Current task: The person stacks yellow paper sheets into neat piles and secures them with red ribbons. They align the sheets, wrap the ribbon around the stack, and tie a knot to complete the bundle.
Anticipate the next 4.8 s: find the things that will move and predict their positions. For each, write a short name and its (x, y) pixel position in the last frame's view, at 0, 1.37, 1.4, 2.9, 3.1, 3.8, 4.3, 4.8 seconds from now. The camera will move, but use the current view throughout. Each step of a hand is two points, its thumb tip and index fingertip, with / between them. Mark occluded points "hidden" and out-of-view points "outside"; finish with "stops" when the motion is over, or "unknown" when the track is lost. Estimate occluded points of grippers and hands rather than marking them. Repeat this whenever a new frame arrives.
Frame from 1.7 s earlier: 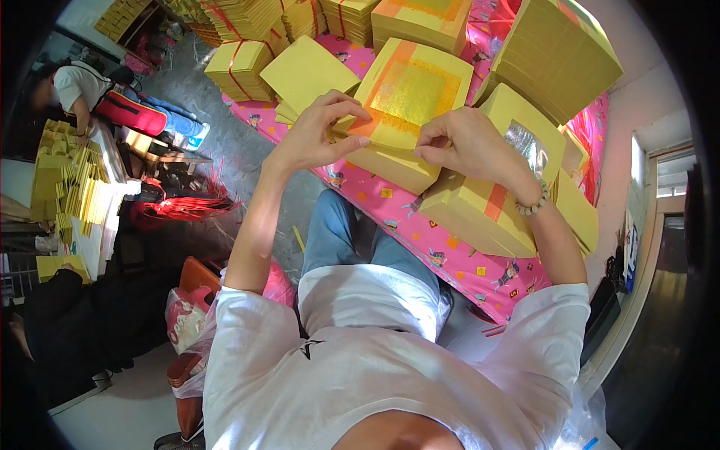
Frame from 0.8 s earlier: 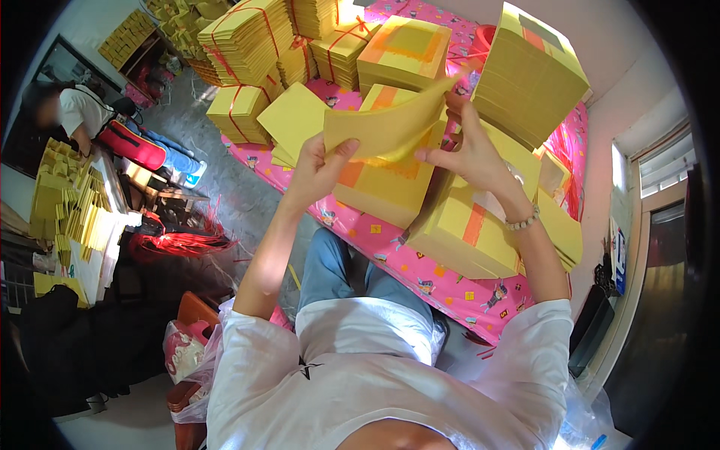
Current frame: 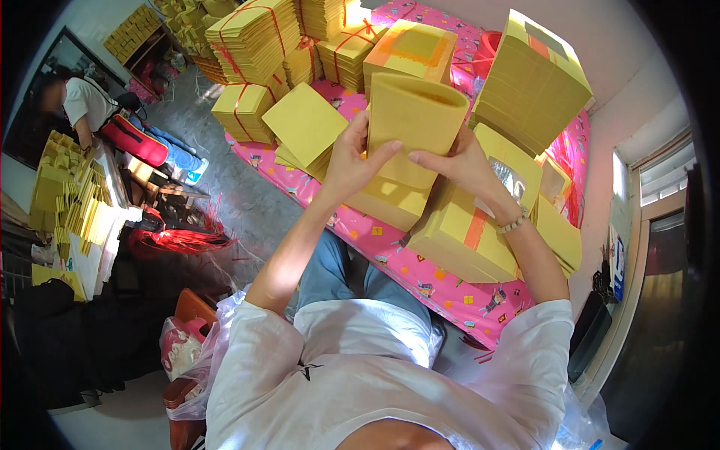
yellow paper sheets with gold foil: (414, 127) (417, 141) (418, 141) (414, 136) (411, 136) (409, 168) (381, 148) (359, 121)
left hand: (398, 146)/(390, 111) (411, 132)/(411, 113) (411, 133)/(411, 114) (399, 132)/(392, 101) (396, 130)/(390, 103) (398, 158)/(394, 127) (361, 136)/(360, 112) (338, 107)/(339, 92)
right hand: (415, 156)/(418, 119) (427, 141)/(426, 122) (426, 143)/(427, 122) (431, 143)/(427, 129) (431, 143)/(425, 141) (449, 119)/(442, 132) (408, 152)/(414, 170) (389, 129)/(397, 150)

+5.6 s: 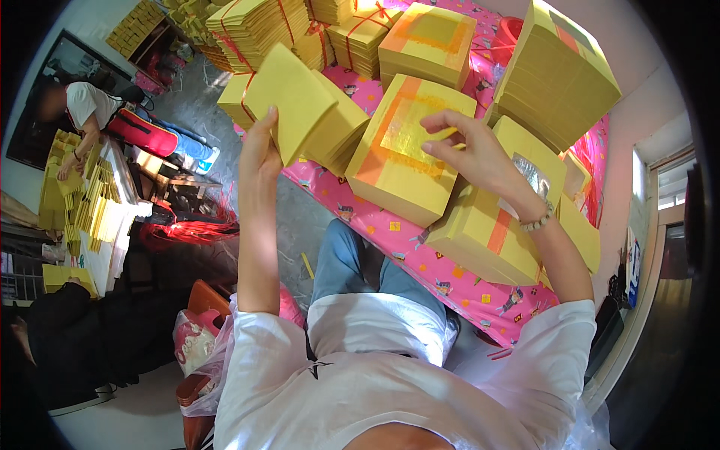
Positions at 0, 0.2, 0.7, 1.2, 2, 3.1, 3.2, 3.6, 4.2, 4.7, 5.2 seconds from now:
yellow paper sheets with gold foil: (290, 101) (314, 109) (322, 113) (322, 108) (313, 114) stops
yellow paper sheets with gold foil: (412, 137) (412, 137) (412, 137) (412, 137) (411, 137) (419, 116) (419, 115) (423, 122) (431, 127) stops
left hand: (273, 103)/(278, 97) (298, 111)/(301, 105) (307, 114)/(307, 110) (311, 116)/(298, 120) (343, 149)/(329, 127) (385, 143)/(394, 123) (388, 144)/(396, 122) (406, 144)/(394, 111) (417, 123)/(409, 100) (418, 119)/(420, 106) (417, 122)/(414, 98)
right hand: (427, 146)/(429, 127) (436, 160)/(437, 143) (433, 201)/(436, 173) (431, 208)/(436, 182) (435, 193)/(443, 191) (427, 175)/(439, 101) (426, 175)/(436, 104) (425, 173)/(425, 127) (437, 149)/(439, 119) (444, 133)/(437, 121) (447, 137)/(439, 123)

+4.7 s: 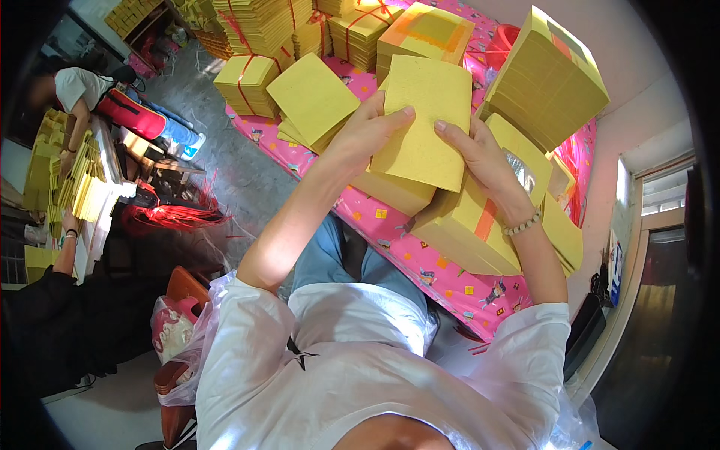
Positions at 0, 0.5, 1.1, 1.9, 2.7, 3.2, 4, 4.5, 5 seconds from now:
yellow paper sheets with gold foil: (424, 120) (428, 120) (425, 128) (428, 137) (417, 152) (403, 141) (407, 121) (365, 99) (308, 85)
left hand: (413, 108)/(416, 97) (413, 110)/(411, 88) (404, 133)/(396, 100) (409, 137)/(400, 97) (396, 150)/(390, 115) (382, 135)/(381, 105) (387, 109)/(392, 98) (343, 95)/(341, 75) (290, 89)/(293, 80)
right hand: (439, 122)/(431, 112) (440, 126)/(433, 115) (437, 151)/(434, 124) (439, 152)/(434, 132) (459, 125)/(452, 132) (436, 142)/(435, 152) (432, 131)/(432, 146) (406, 130)/(411, 145) (330, 74)/(341, 72)

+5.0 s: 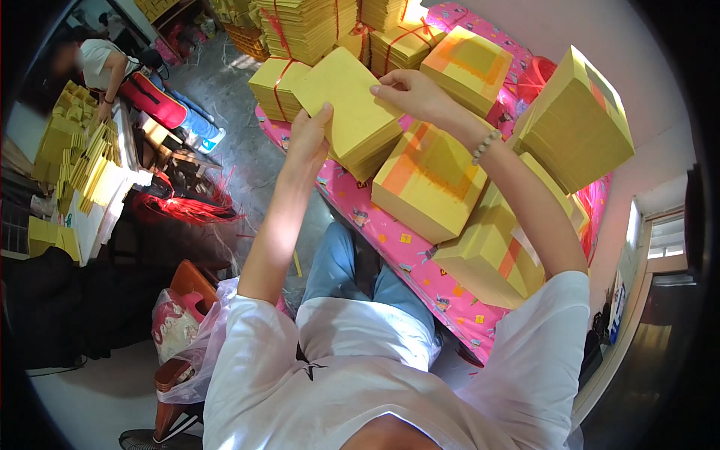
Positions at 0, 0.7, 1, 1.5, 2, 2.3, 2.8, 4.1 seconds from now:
yellow paper sheets with gold foil: (347, 99) (361, 119) (362, 117) (363, 112) hidden hidden hidden hidden
stack of folded yellow paper: (362, 144) (358, 132) (359, 130) (359, 126) (345, 129) (327, 131) (419, 114) (427, 145)
left hand: (330, 102)/(332, 92) (340, 137)/(339, 145) (331, 129)/(336, 143) (328, 124)/(335, 139) (341, 134)/(334, 129) (327, 145)/(303, 136) (399, 176)/(353, 98) (397, 195)/(379, 115)
right hand: (373, 93)/(382, 91) (377, 119)/(389, 112) (380, 119)/(391, 112) (382, 117)/(393, 116) (369, 120)/(378, 109) (363, 126)/(362, 106) (454, 183)/(453, 103) (439, 215)/(501, 111)

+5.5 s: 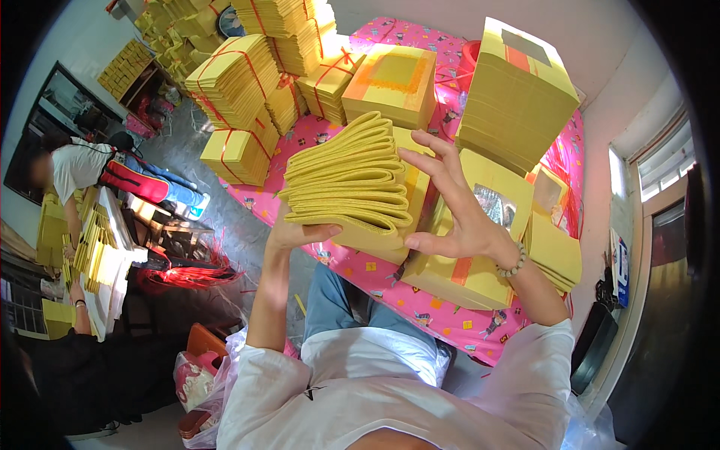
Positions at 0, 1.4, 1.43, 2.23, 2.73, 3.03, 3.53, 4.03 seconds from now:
stack of folded yellow paper: (349, 182) (350, 179) (350, 179) (348, 181) (349, 181) (361, 178) (362, 173) (365, 171)
left hand: (338, 230)/(335, 188) (337, 227)/(332, 184) (336, 226)/(330, 184) (336, 215)/(290, 138) (308, 173)/(299, 131) (349, 195)/(308, 133) (361, 224)/(330, 159) (362, 226)/(327, 155)
right hand: (408, 245)/(405, 155) (377, 246)/(405, 135) (374, 242)/(401, 135) (374, 226)/(390, 125) (372, 239)/(393, 123) (383, 221)/(402, 120) (402, 228)/(401, 140) (449, 118)/(431, 90)

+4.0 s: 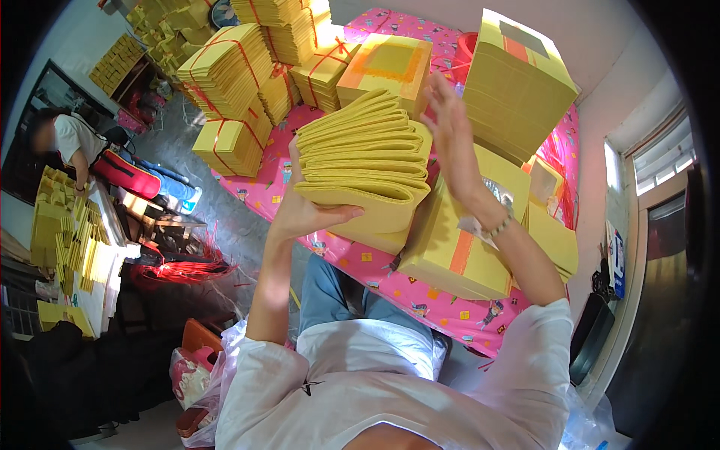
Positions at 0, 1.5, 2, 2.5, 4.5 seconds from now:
stack of folded yellow paper: (362, 160) (366, 156) (366, 156) (362, 138) (554, 234)
stack of folded yellow paper: (552, 241) (552, 241) (552, 241) (552, 241) (534, 274)
left hand: (359, 215)/(323, 143) (365, 211)/(351, 163) (369, 207)/(356, 165) (348, 182)/(332, 136) (510, 280)/(505, 273)
right hand: (449, 105)/(429, 78) (439, 118)/(394, 103) (433, 116)/(394, 102) (391, 212)/(428, 78) (560, 217)/(547, 208)

